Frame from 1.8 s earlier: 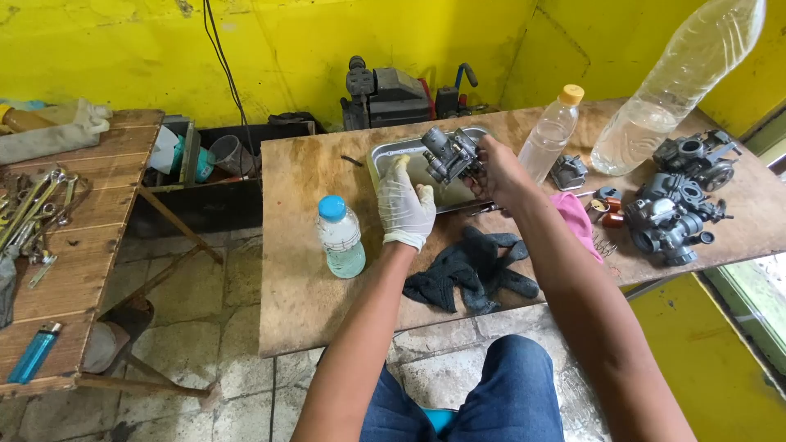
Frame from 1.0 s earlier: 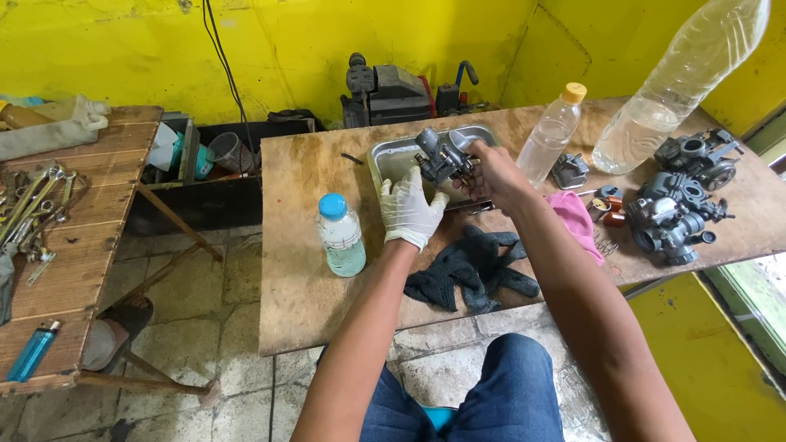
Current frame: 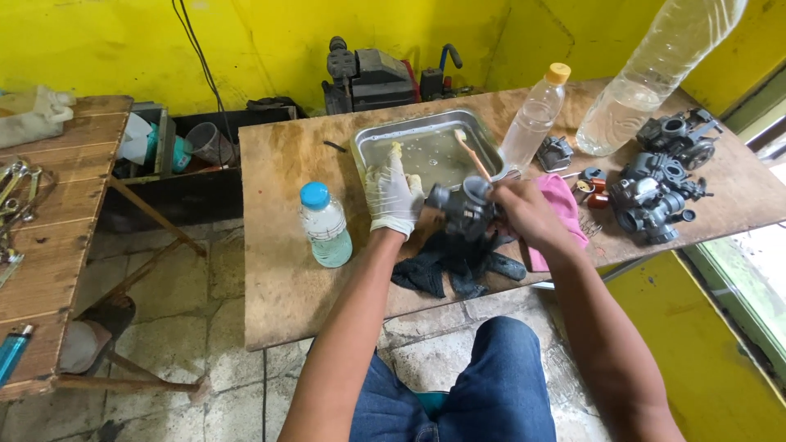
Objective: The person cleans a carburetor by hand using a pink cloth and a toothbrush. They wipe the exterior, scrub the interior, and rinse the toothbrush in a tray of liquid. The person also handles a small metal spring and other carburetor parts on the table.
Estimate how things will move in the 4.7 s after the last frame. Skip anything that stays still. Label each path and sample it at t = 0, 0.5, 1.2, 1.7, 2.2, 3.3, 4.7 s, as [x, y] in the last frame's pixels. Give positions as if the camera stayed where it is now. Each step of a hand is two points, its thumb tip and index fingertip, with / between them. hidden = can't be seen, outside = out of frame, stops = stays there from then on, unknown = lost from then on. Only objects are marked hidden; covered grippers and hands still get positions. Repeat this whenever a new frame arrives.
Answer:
grey metal carburetor body: [464, 206] [463, 233] [466, 229] [466, 232] [468, 234] [470, 231] [468, 223]
left hand: [409, 176]/[394, 145] [414, 176]/[405, 145] [415, 183]/[413, 160] [421, 186]/[416, 162] [423, 188]/[418, 166] [428, 195]/[426, 180] [421, 191]/[423, 179]
right hand: [493, 196]/[485, 207] [485, 214]/[474, 201] [472, 251]/[484, 202] [481, 249]/[485, 202] [487, 247]/[498, 195] [500, 230]/[496, 202] [482, 237]/[484, 201]

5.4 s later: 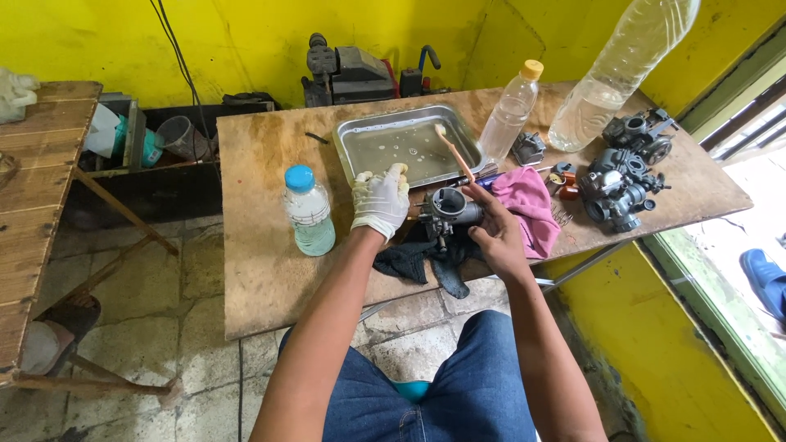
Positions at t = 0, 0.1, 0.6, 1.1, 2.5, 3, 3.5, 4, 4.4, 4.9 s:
right hand: [467, 235]/[471, 181] [467, 233]/[470, 182] [466, 229]/[466, 186] [468, 229]/[471, 188] [482, 207]/[467, 189] [485, 229]/[512, 173] [461, 217]/[461, 195] [469, 210]/[463, 193] [462, 222]/[463, 199] [463, 220]/[466, 200]

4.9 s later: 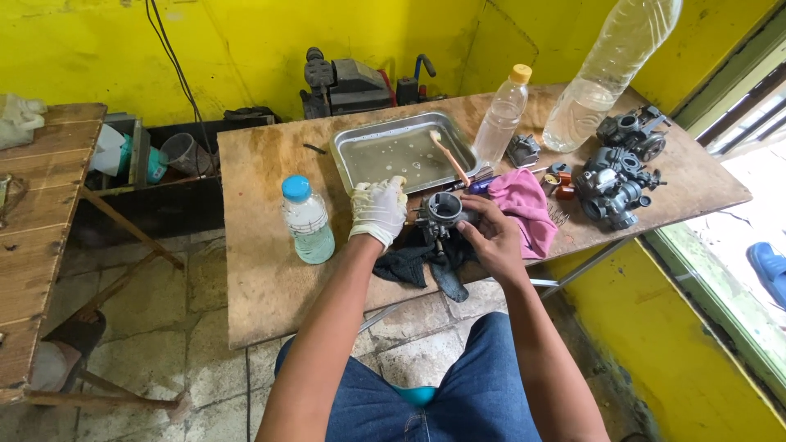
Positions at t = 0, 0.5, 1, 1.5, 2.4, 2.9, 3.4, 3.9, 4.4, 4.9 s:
right hand: [458, 223]/[461, 204] [457, 226]/[456, 220] [455, 228]/[457, 216] [458, 230]/[464, 207] [447, 234]/[458, 206] [453, 228]/[459, 219] [461, 227]/[465, 208] [453, 233]/[460, 209] [507, 230]/[510, 214] [521, 204]/[526, 206]

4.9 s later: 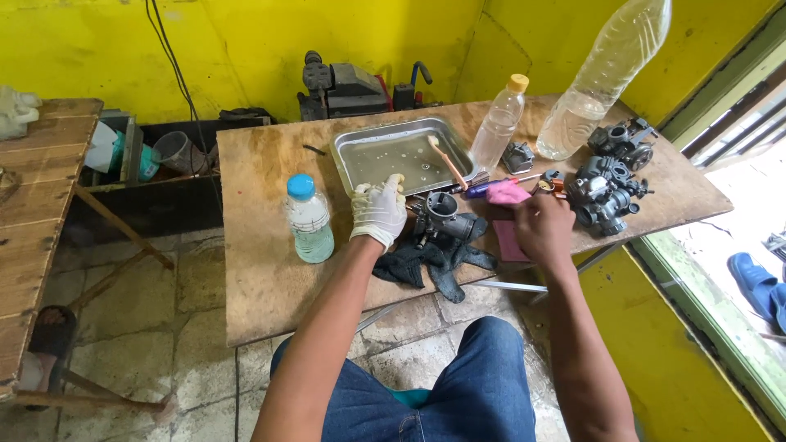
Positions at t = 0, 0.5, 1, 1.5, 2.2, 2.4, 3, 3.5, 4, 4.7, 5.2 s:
pink cloth: [508, 214] [531, 219] [456, 195] [464, 230] [462, 227] [464, 229] [471, 240] [468, 234] [471, 223] [467, 214] [490, 235]
left hand: [399, 196]/[403, 179] [401, 197]/[404, 179] [401, 196]/[404, 182] [401, 196]/[404, 183] [403, 198]/[404, 184] [403, 200]/[405, 184] [403, 196]/[405, 183] [426, 194]/[424, 191] stops
right hand: [518, 208]/[523, 210] [570, 185]/[565, 187] [445, 210]/[448, 200] [445, 241]/[418, 181] [441, 238]/[435, 192] [440, 236]/[429, 191] [437, 234]/[423, 194] [442, 235]/[433, 188] [454, 211]/[452, 192] [459, 210]/[453, 201] [502, 210]/[495, 208]

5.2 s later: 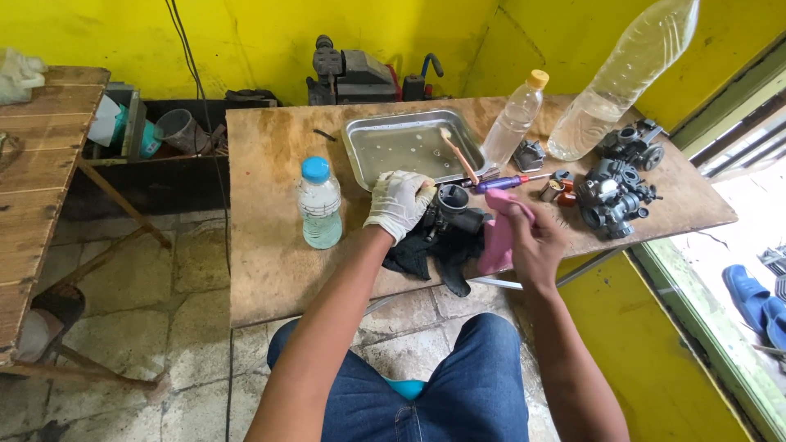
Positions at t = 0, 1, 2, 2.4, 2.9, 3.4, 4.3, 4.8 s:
grey metal carburetor body: [452, 211] [450, 207] [450, 208] [450, 208] [450, 209] [479, 189] [443, 202] [442, 199]
pink cloth: [501, 230] [481, 241] [488, 248] [487, 246] [482, 253] [497, 237] [490, 240] [476, 265]
left hand: [431, 185]/[430, 186] [430, 185]/[428, 189] [429, 186]/[423, 192] [429, 186]/[423, 191] [429, 184]/[423, 191] [470, 197]/[452, 147] [444, 181]/[442, 184] [440, 184]/[437, 182]
right hand: [514, 206]/[507, 203] [459, 220]/[469, 204] [487, 239]/[485, 238] [492, 225]/[487, 221] [472, 235]/[471, 227] [500, 208]/[503, 200] [447, 254]/[460, 252] [451, 253]/[448, 236]

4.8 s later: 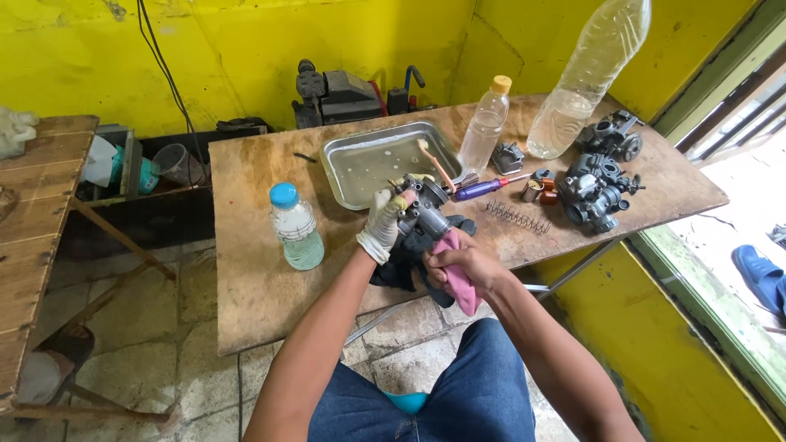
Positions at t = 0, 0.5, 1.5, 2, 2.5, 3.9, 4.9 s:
pink cloth: [457, 273] [443, 246] [448, 292] [442, 301] [441, 265] [423, 233] [470, 254]
left hand: [417, 195]/[415, 193] [405, 181]/[407, 182] [405, 198]/[409, 192] [409, 207]/[413, 199] [412, 200]/[415, 197] [401, 183]/[401, 181] [396, 184]/[401, 182]
right hand: [431, 263]/[427, 246] [456, 255]/[442, 226] [447, 255]/[450, 274] [430, 276]/[427, 265] [450, 294]/[441, 258] [414, 254]/[416, 219] [473, 219]/[469, 207]

